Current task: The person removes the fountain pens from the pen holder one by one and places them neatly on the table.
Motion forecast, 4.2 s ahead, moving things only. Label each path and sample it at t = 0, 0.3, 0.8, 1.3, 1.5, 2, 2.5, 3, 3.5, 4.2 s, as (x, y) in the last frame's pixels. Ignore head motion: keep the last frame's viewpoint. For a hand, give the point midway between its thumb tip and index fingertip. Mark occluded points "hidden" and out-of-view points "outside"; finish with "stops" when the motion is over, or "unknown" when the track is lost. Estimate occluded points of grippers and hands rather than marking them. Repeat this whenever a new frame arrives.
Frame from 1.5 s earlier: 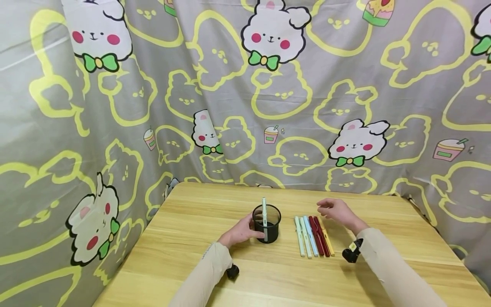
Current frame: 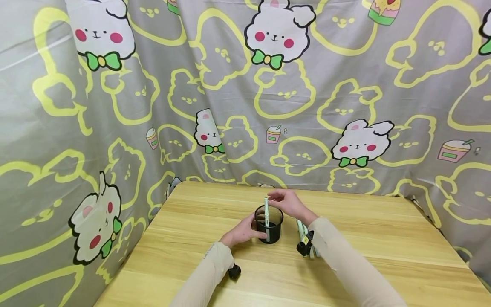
pale green fountain pen: (267, 219) (266, 220) (267, 219) (274, 216) (277, 210) (300, 194) (334, 204) (351, 231) (342, 235) (337, 235)
right hand: (268, 200) (266, 200) (264, 201) (272, 198) (278, 193) (310, 176) (342, 185) (350, 207) (339, 212) (331, 213)

